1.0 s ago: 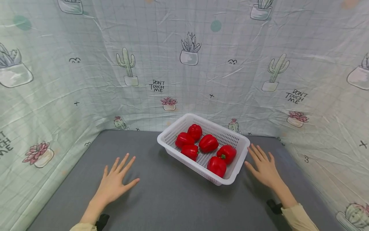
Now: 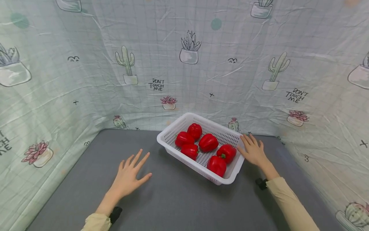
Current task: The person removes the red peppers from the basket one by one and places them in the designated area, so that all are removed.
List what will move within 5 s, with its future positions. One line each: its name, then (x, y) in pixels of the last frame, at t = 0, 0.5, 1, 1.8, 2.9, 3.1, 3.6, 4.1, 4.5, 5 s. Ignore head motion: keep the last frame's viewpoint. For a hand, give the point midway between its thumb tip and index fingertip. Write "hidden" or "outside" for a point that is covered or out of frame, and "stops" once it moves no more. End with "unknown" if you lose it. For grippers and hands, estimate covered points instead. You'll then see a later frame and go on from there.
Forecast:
left hand: (149, 165) (155, 160) (162, 150) (175, 134) (184, 135) stops

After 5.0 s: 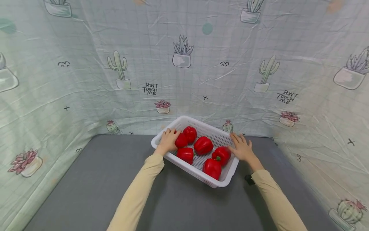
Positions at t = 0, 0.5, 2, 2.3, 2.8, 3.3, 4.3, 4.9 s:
red bell pepper: (180, 140) (178, 136) (156, 132) (151, 133) (142, 136) (138, 142) (140, 147) (141, 145)
left hand: (178, 140) (176, 136) (158, 130) (153, 131) (144, 135) (140, 140) (142, 145) (145, 143)

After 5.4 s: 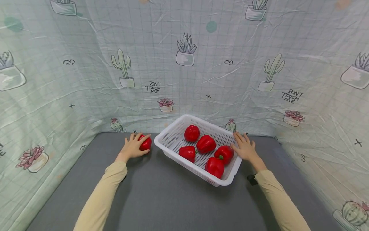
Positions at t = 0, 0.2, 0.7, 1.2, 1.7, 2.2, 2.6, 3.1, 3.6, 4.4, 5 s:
left hand: (148, 143) (148, 143) (147, 142) (147, 141) (148, 139) (162, 141) (174, 144) (184, 146) (192, 148) (194, 153) (193, 152)

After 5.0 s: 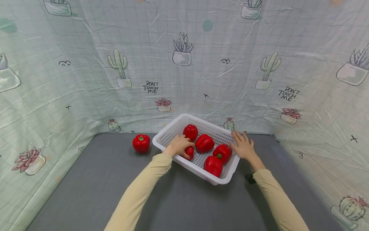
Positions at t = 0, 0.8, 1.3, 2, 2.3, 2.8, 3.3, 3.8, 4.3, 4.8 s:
red bell pepper: (188, 153) (188, 152) (189, 149) (188, 140) (185, 137) (175, 135) (166, 133) (157, 132) (149, 132) (137, 132)
left hand: (191, 152) (191, 151) (192, 147) (191, 142) (187, 139) (178, 136) (169, 133) (161, 133) (153, 132) (140, 132)

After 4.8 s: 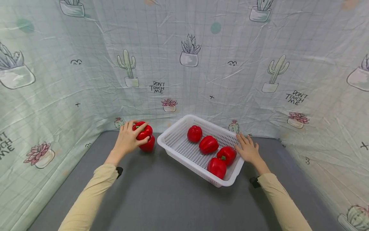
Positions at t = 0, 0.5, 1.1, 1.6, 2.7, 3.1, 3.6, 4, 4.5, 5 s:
red bell pepper: (142, 131) (133, 131) (129, 130) (129, 137) (129, 143) stops
left hand: (146, 131) (136, 129) (132, 128) (132, 134) (131, 143) stops

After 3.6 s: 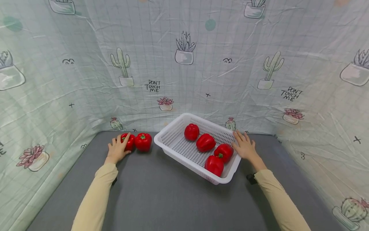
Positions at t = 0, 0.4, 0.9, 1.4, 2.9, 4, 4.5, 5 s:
left hand: (128, 143) (129, 143) (129, 143) (127, 143) (182, 153) (213, 160) (214, 160) (215, 162)

